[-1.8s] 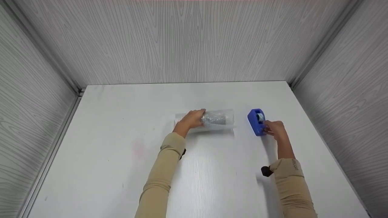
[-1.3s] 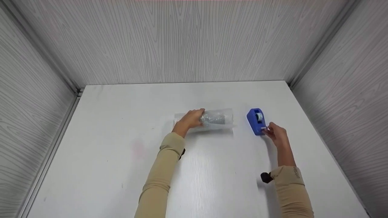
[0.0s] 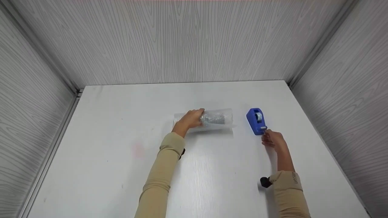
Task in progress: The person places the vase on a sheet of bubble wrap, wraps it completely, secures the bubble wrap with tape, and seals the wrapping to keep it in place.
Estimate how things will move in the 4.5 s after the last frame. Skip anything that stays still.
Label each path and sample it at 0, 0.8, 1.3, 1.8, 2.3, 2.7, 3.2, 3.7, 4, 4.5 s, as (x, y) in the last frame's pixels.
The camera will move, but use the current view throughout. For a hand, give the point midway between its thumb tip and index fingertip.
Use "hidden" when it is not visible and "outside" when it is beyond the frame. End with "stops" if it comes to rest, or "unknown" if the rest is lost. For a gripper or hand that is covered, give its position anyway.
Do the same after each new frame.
strip of clear tape: (264, 129) (264, 129) (264, 129) (263, 129) (263, 129) (264, 129) (264, 129) (264, 130) (264, 130) (221, 124)
right hand: (262, 130) (261, 129) (261, 128) (261, 127) (260, 128) (261, 128) (260, 128) (260, 129) (260, 129) (225, 120)

